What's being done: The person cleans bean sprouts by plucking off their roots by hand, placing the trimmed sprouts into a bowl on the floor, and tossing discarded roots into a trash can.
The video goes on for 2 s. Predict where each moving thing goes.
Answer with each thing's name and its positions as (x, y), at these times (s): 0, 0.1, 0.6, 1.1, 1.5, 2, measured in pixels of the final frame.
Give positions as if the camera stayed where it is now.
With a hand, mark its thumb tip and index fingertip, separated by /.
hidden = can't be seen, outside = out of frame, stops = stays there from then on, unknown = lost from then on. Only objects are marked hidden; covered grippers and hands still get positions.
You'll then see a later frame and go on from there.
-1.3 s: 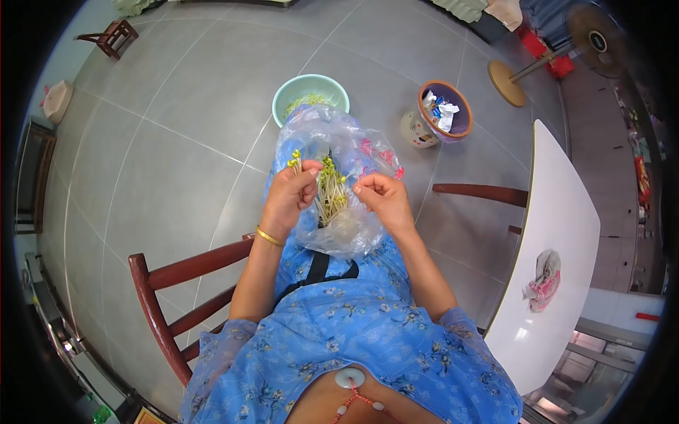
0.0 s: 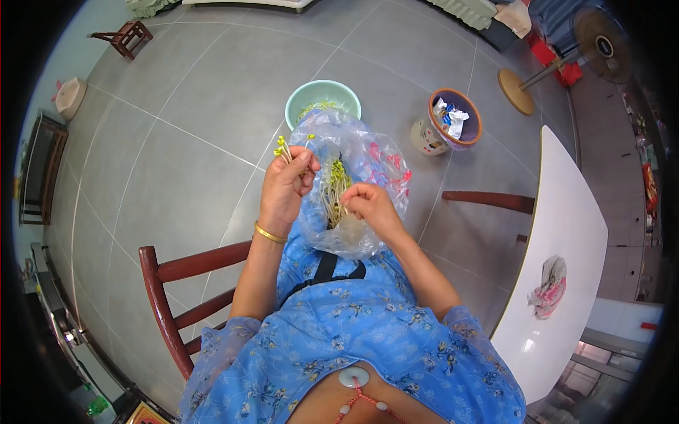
small bunch of bean sprouts: (285, 155) (279, 153) (310, 176) (298, 182) (305, 178) (303, 177)
left hand: (306, 153)/(308, 157) (300, 151)/(303, 155) (322, 171)/(328, 174) (310, 178)/(314, 181) (326, 179)/(323, 181) (317, 172)/(327, 182)
right hand: (346, 202)/(342, 201) (358, 192)/(354, 190) (369, 226)/(369, 226) (344, 188)/(349, 191) (358, 193)/(363, 197) (354, 201)/(358, 205)

